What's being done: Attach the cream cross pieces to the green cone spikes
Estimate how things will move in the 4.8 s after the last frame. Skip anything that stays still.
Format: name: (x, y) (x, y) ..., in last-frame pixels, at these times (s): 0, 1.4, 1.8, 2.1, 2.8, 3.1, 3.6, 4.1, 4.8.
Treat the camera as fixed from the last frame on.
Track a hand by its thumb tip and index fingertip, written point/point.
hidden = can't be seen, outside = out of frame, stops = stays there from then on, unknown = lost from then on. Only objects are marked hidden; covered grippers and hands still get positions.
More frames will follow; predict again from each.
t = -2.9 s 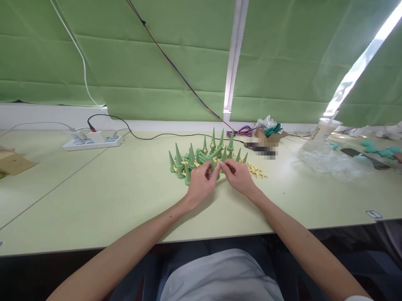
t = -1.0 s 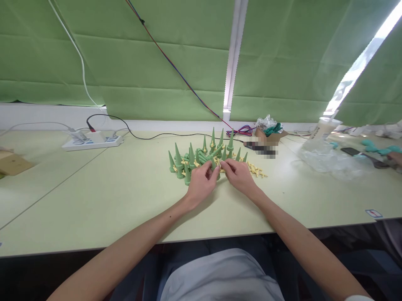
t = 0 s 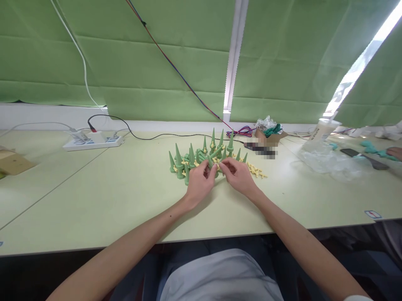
right hand: (221, 165)/(221, 170) (221, 167)/(221, 171) (221, 167)/(223, 174) (221, 167)/(225, 176) (221, 166)/(228, 176) (221, 165)/(230, 177) (220, 166)/(220, 171) (221, 165)/(227, 175) (220, 168)/(220, 171)

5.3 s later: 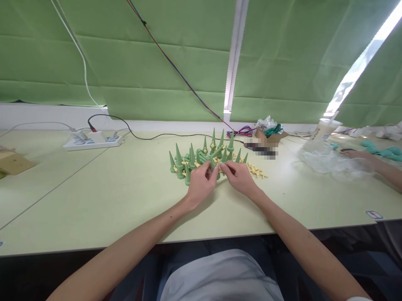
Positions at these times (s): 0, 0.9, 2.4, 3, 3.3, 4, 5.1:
right hand: (221, 164)/(231, 176) (221, 165)/(230, 175) (219, 168)/(221, 173) (220, 167)/(225, 176) (219, 168)/(227, 178) (218, 171)/(228, 179) (220, 177)/(223, 187)

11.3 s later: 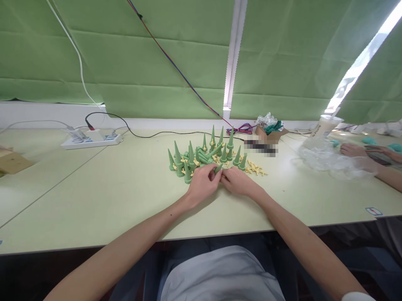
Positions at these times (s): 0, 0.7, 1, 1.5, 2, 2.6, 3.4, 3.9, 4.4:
left hand: (221, 172)/(217, 179) (217, 167)/(211, 175) (215, 169)/(210, 177) (220, 172)/(220, 177) (221, 183)/(220, 185) (231, 195)/(228, 201) (234, 200)/(229, 205) stops
right hand: (221, 176)/(226, 185) (219, 171)/(220, 177) (220, 171)/(217, 169) (219, 166)/(220, 169) (222, 163)/(223, 167) (224, 158)/(225, 160) (216, 168)/(215, 169) (217, 169)/(214, 168) (213, 173)/(208, 168)

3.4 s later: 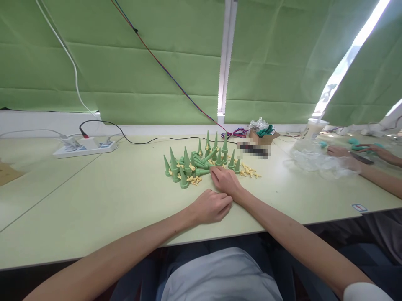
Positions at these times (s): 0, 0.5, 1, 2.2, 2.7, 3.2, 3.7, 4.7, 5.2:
green cone spike: (202, 171) (202, 171) (202, 173) (206, 174) (213, 165) (215, 167) (217, 169) (216, 176) (219, 181)
left hand: (230, 203)/(225, 209) (230, 206)/(223, 212) (229, 204)/(223, 211) (226, 199)/(221, 205) (216, 178)/(220, 195) (211, 170)/(216, 187) (210, 170)/(211, 178) (220, 181)/(216, 182) (223, 186)/(218, 187)
right hand: (212, 172)/(211, 174) (213, 173)/(210, 172) (210, 178)/(205, 172) (212, 176)/(208, 172) (219, 167)/(212, 164) (222, 164)/(212, 163) (223, 167)/(213, 165) (236, 162)/(230, 153) (243, 164)/(238, 160)

